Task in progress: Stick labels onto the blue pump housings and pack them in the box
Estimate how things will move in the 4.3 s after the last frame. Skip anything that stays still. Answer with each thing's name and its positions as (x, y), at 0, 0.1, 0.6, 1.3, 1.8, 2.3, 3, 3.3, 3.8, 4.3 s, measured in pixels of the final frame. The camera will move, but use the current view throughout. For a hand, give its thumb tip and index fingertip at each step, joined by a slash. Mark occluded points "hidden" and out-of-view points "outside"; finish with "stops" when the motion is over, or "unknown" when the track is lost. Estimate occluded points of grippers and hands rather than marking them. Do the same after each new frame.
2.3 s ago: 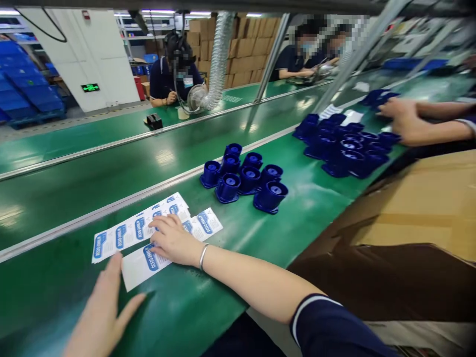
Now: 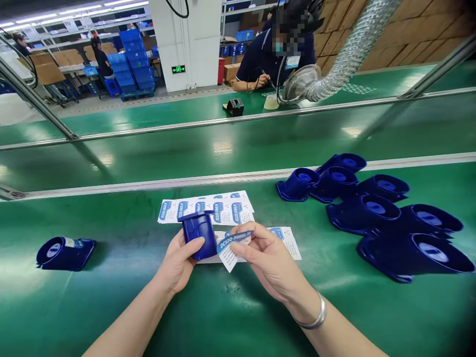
blue pump housing: (199, 235) (200, 236) (207, 241) (211, 242) (210, 243) (209, 243) (209, 244) (209, 245) (209, 245) (205, 242)
left hand: (204, 236)/(204, 225) (205, 237)/(205, 221) (205, 238)/(199, 214) (207, 239)/(201, 217) (208, 240)/(202, 217) (216, 250)/(204, 218) (217, 250)/(203, 215) (217, 250)/(202, 215) (217, 251)/(202, 216) (217, 249)/(199, 217)
right hand: (233, 243)/(236, 236) (233, 246)/(239, 242) (224, 251)/(233, 247) (221, 250)/(230, 248) (220, 249)/(229, 245) (221, 249)/(228, 245) (222, 249)/(228, 244) (222, 250)/(228, 245) (223, 249)/(229, 244) (225, 243)/(223, 238)

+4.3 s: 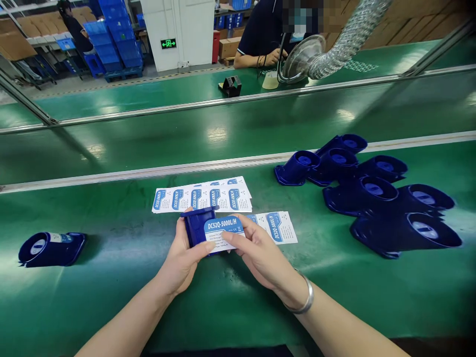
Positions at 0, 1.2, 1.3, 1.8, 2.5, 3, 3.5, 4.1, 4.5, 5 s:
blue pump housing: (201, 230) (208, 242) (207, 244) (214, 237) (227, 243) (227, 239) (217, 258) (212, 249) (205, 260) (211, 249)
blue and white product label: (224, 233) (216, 249) (215, 251) (207, 241) (215, 242) (216, 237) (208, 261) (209, 248) (200, 260) (197, 244)
left hand: (214, 238)/(194, 206) (205, 256)/(203, 220) (202, 257)/(203, 222) (197, 223)/(225, 231) (209, 228)/(226, 231) (234, 263)/(217, 221) (209, 232)/(217, 229) (229, 261)/(216, 223) (205, 229)/(212, 231) (212, 241)/(206, 223)
right hand: (222, 232)/(219, 226) (232, 230)/(245, 252) (231, 232)/(242, 252) (243, 212)/(231, 202) (238, 217)/(229, 199) (241, 215)/(232, 197) (236, 271)/(221, 222) (237, 251)/(228, 211) (224, 273)/(215, 230) (220, 278)/(214, 224)

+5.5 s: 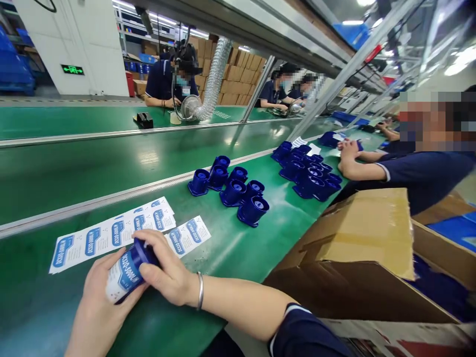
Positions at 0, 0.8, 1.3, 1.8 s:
blue pump housing: (132, 271) (30, 342) outside outside
blue and white product label: (123, 278) (47, 320) hidden hidden
left hand: (141, 275)/(125, 251) (43, 345)/outside unknown
right hand: (140, 274)/(135, 235) (151, 254)/(141, 241) unknown

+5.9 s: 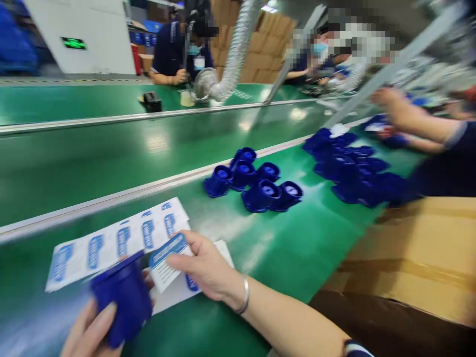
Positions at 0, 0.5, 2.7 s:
blue and white product label: (170, 261) (162, 312) (165, 305)
right hand: (167, 269)/(167, 248) (152, 324)/(164, 297) (152, 318)/(166, 293)

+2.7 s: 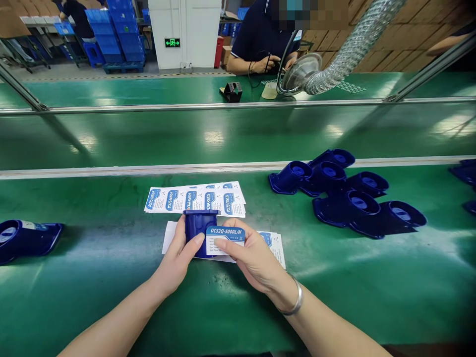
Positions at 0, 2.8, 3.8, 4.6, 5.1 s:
blue pump housing: (200, 234) (197, 240) (200, 237) (199, 238) (217, 250)
blue and white product label: (225, 240) (224, 241) (218, 243) (203, 246) (213, 254)
left hand: (198, 232)/(192, 207) (213, 255)/(196, 217) (205, 242)/(198, 213) (188, 233)/(201, 225) (205, 231)/(234, 251)

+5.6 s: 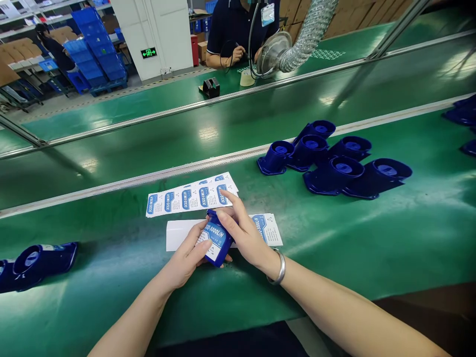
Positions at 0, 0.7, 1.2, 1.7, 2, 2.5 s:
blue pump housing: (216, 238) (208, 248) (204, 240) (203, 234) (206, 244) (207, 238)
blue and white product label: (212, 241) (201, 254) (200, 245) (198, 238) (199, 250) (202, 242)
left hand: (210, 239)/(215, 220) (199, 228)/(209, 226) (199, 233)/(197, 216) (201, 223)/(199, 213) (200, 225)/(205, 223) (221, 251)/(204, 220)
right hand: (220, 213)/(220, 192) (219, 255)/(209, 214) (215, 242)/(206, 203) (213, 236)/(211, 195) (212, 246)/(205, 210) (219, 231)/(212, 204)

